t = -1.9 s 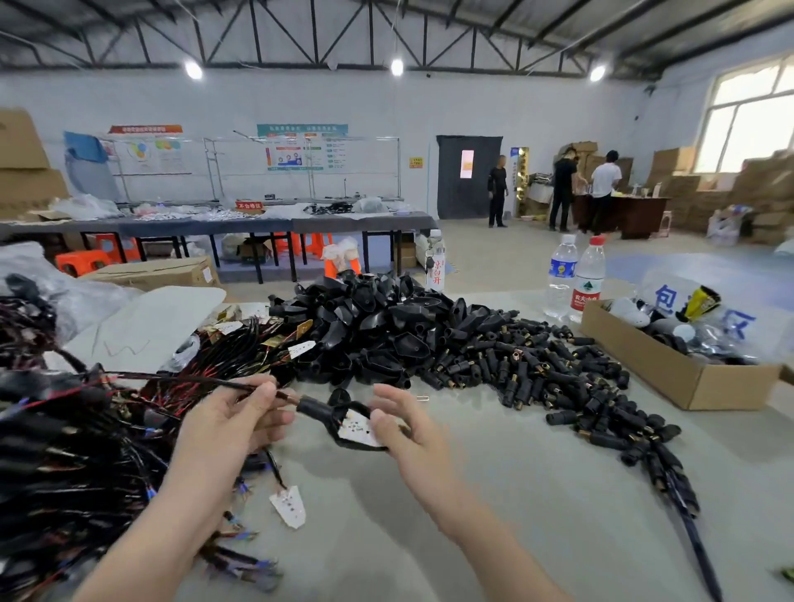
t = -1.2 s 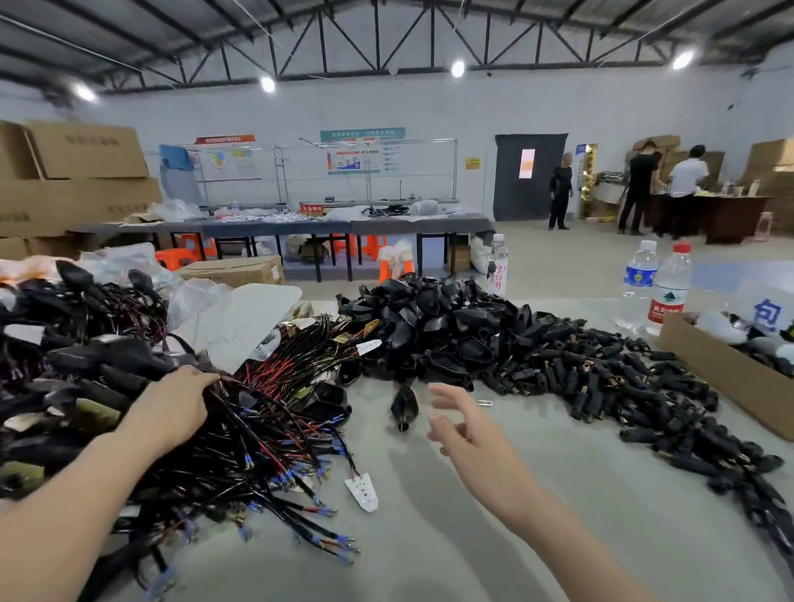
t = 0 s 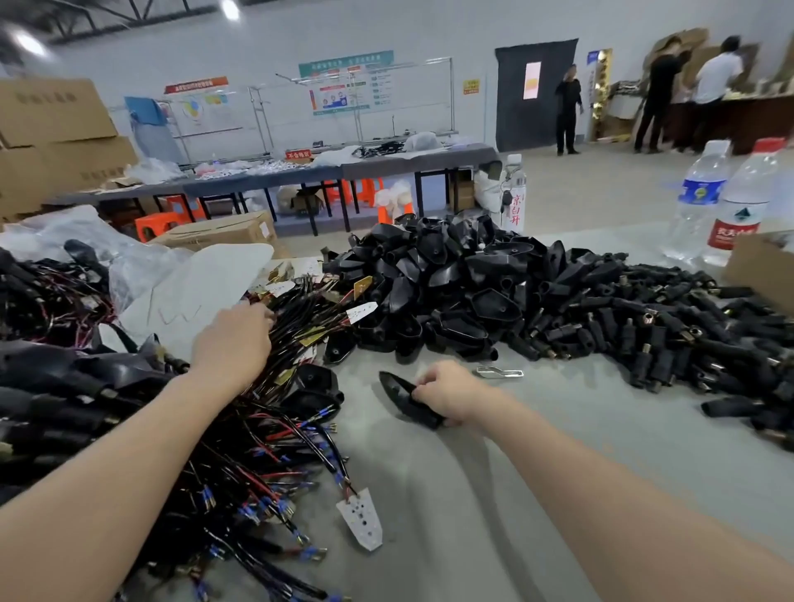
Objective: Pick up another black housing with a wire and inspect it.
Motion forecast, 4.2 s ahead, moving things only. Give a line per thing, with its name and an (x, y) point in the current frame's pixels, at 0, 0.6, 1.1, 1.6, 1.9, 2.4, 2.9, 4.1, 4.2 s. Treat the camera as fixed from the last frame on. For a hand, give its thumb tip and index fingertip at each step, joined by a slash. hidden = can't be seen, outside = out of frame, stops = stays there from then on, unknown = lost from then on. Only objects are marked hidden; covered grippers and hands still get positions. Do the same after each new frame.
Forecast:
black plastic housing shell: (409, 398) (585, 444) (621, 459) (601, 466) (591, 487) (581, 492) (589, 471) (590, 483) (597, 484)
black and red cable with white LED board: hidden (407, 380) (455, 409) (443, 412) (443, 412) (439, 417) (442, 418) (459, 425) (472, 433)
left hand: (263, 313)/(264, 315) (406, 372)/(427, 385) (450, 406)/(472, 406) (460, 415)/(467, 404) (471, 421)/(475, 414) (476, 426)/(469, 416) (504, 437)/(502, 429) (503, 437)/(500, 429) (517, 447)/(517, 439)
right hand: (419, 391)/(411, 399) (572, 435)/(554, 416) (606, 470)/(589, 427) (598, 472)/(585, 431) (592, 481)/(576, 443) (583, 483)/(568, 448) (580, 471)/(570, 436) (575, 486)/(570, 449) (576, 483)/(568, 452)

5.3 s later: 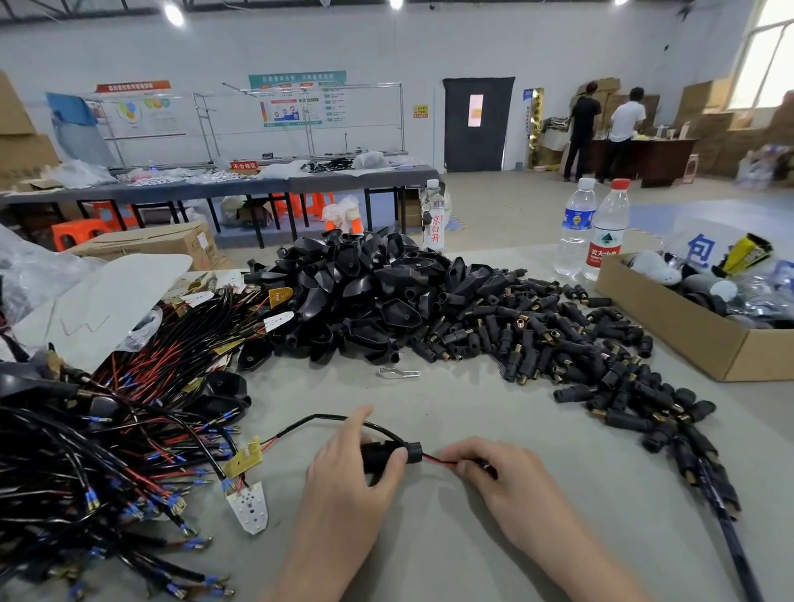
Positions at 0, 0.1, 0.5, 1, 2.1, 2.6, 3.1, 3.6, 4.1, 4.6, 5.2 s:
black plastic housing shell: (385, 456) (387, 453) (376, 453) (369, 450) (368, 455) (376, 464) (376, 465) (368, 462) (367, 466) (313, 470) (310, 470)
black and red cable with white LED board: (366, 425) (360, 428) (373, 447) (450, 445) (471, 450) (473, 451) (474, 461) (469, 456) (468, 462) (440, 476) (429, 473)
left hand: (402, 451)/(380, 412) (402, 454)/(391, 423) (391, 453)/(380, 428) (382, 454)/(367, 422) (381, 449)/(374, 429) (349, 443)/(360, 435) (344, 453)/(364, 439) (334, 445)/(359, 429) (336, 444)/(367, 436) (432, 477)/(432, 482) (442, 478)/(434, 474)
right hand: (458, 466)/(433, 463) (461, 464)/(434, 458) (491, 451)/(469, 451) (560, 445)/(537, 430) (496, 453)/(473, 443) (498, 452)/(476, 443) (527, 455)/(495, 434) (542, 445)/(524, 444) (499, 448)/(517, 453) (469, 460)/(457, 460) (461, 486)/(451, 469)

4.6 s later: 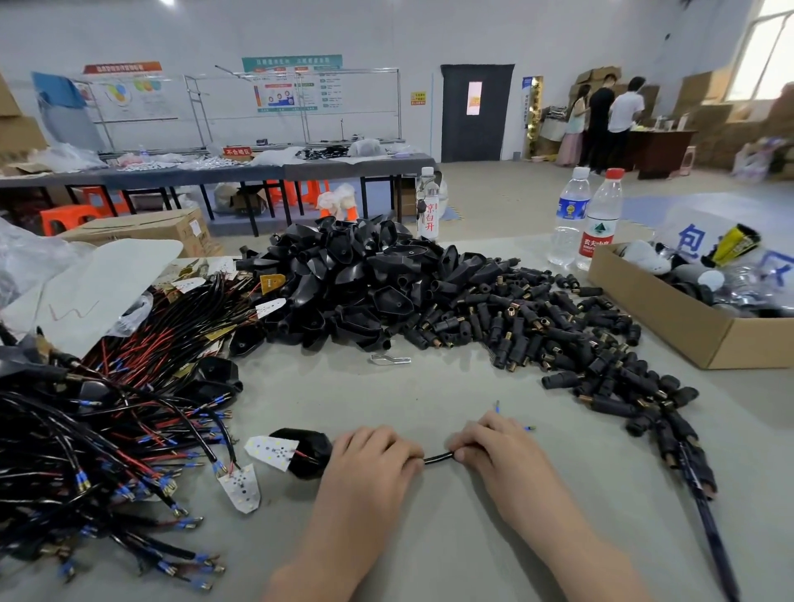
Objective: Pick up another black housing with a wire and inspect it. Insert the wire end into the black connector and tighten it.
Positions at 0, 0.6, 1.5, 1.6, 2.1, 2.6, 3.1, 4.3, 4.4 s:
black plastic housing shell: (303, 453) (300, 453) (250, 470) (251, 471) (257, 465) (258, 463) (252, 460) (267, 465) (270, 465)
black and red cable with white LED board: (428, 459) (417, 456) (344, 464) (346, 463) (344, 459) (343, 460) (339, 460) (363, 459) (366, 459)
black cylindrical connector with threaded tip: hidden hidden (493, 365) (492, 363) (481, 391) (484, 389) (479, 396) (429, 421) (431, 420)
left hand: (420, 460)/(420, 465) (429, 461)/(423, 457) (387, 419)/(401, 412) (385, 422)/(401, 416) (389, 417)/(398, 416) (387, 420)/(394, 417) (377, 415)/(384, 412) (358, 389)/(376, 433) (367, 395)/(377, 437)
right hand: (457, 444)/(445, 444) (449, 469)/(439, 452) (489, 368)/(499, 351) (488, 369)/(495, 354) (483, 389)/(472, 389) (480, 389)/(479, 380) (476, 396)/(472, 390) (454, 401)/(430, 403) (457, 400)/(433, 401)

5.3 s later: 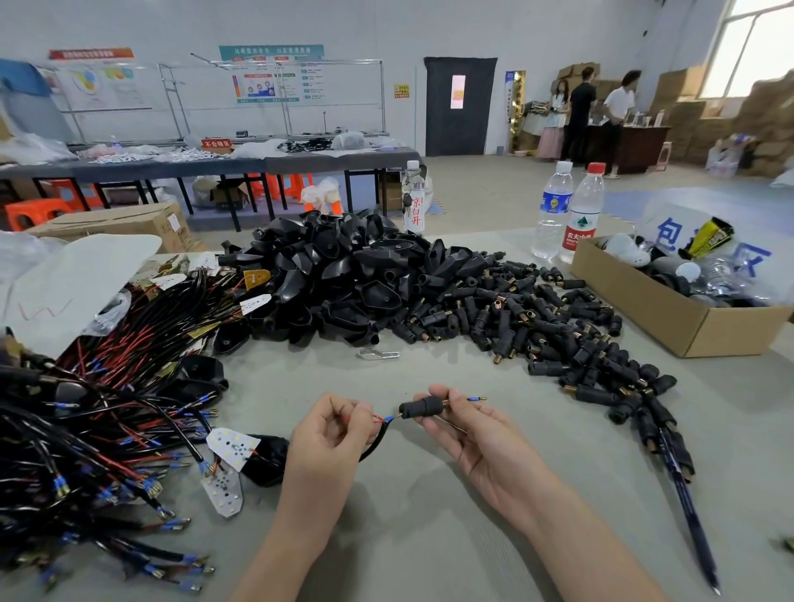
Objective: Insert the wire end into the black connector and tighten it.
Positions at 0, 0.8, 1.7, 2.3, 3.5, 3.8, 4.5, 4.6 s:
left hand: (363, 406)/(356, 428) (352, 397)/(348, 424) (359, 396)/(364, 426) (369, 409)/(373, 410) (381, 410)/(381, 406) (384, 407)/(385, 412) (379, 407)/(383, 417) (383, 410)/(387, 419)
right hand: (448, 393)/(424, 392) (441, 394)/(417, 394) (439, 396)/(416, 399) (440, 395)/(418, 400) (446, 390)/(419, 391) (436, 395)/(410, 395) (435, 395)/(413, 395) (431, 399)/(409, 400)

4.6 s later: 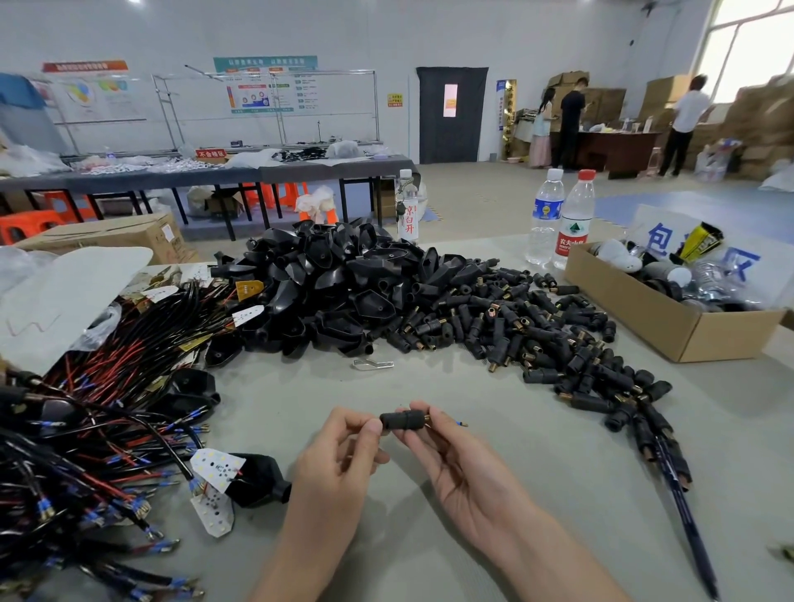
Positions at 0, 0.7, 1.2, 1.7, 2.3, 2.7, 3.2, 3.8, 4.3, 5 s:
black plastic housing shell: (257, 480) (241, 481) (231, 476) (234, 474) (238, 479) (244, 481) (255, 465) stops
black and red cable with white LED board: (347, 465) (341, 472) (344, 478) (351, 471) (356, 472) (361, 464) (379, 441) (383, 434) (392, 435) (378, 451)
black cylindrical connector with threaded tip: (403, 421) (406, 418) (399, 426) (405, 432) (399, 436) (402, 431) (427, 413) (430, 417) (428, 418) (401, 436)
left hand: (376, 423)/(380, 433) (381, 426)/(380, 430) (395, 439)/(398, 427) (401, 445)/(399, 436) (396, 448)/(395, 440) (397, 450)/(398, 434) (384, 446)/(382, 445) (379, 436)/(382, 436) (382, 439)/(385, 442) (399, 450)/(397, 432)
right hand: (425, 410)/(403, 412) (439, 400)/(407, 408) (431, 407)/(414, 406) (453, 395)/(440, 397) (443, 400)/(429, 401) (445, 398)/(429, 404) (455, 392)/(446, 401) (449, 402)/(435, 395) (449, 401)/(439, 399) (436, 405)/(423, 408)

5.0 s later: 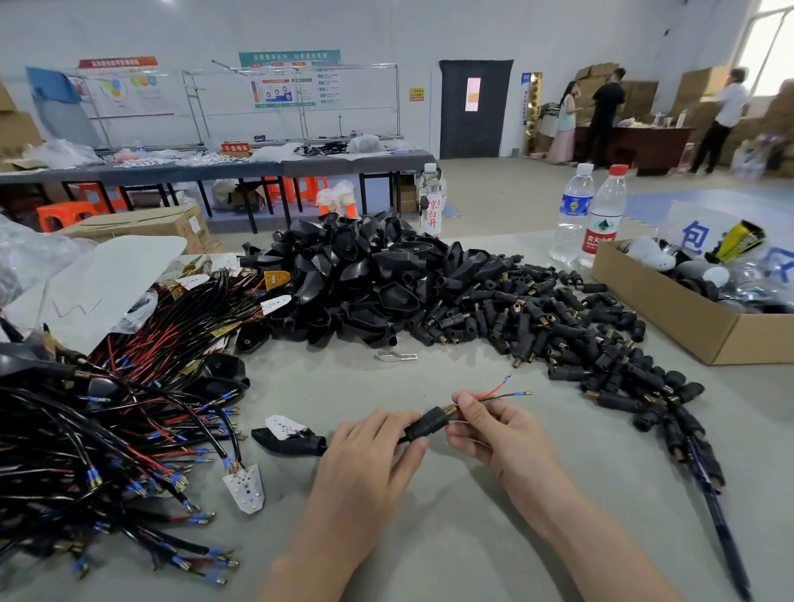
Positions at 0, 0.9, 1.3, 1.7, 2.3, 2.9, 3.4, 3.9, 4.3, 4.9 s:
black plastic housing shell: (289, 442) (291, 449) (298, 452) (301, 451) (304, 452) (299, 453) (309, 451) (395, 432) (379, 429) (390, 441)
black and red cable with white LED board: (404, 438) (419, 416) (422, 422) (415, 423) (423, 418) (416, 417) (442, 403) (466, 397) (489, 391) (502, 395)
black cylindrical connector with threaded tip: (427, 425) (456, 403) (458, 411) (447, 411) (455, 409) (440, 406) (430, 410) (427, 415) (410, 416) (443, 414)
left hand: (425, 437)/(422, 421) (402, 421)/(399, 429) (411, 426)/(412, 429) (412, 426)/(412, 422) (407, 424)/(407, 429) (402, 420)/(400, 423) (410, 422)/(405, 402) (414, 427)/(412, 420) (401, 430)/(400, 424) (411, 447)/(409, 420)
right hand: (463, 396)/(448, 399) (501, 376)/(489, 384) (473, 394)/(471, 382) (466, 394)/(465, 380) (470, 395)/(467, 384) (471, 392)/(465, 379) (463, 393)/(451, 393) (485, 381)/(471, 388) (563, 371)/(550, 378) (464, 403)/(449, 397)

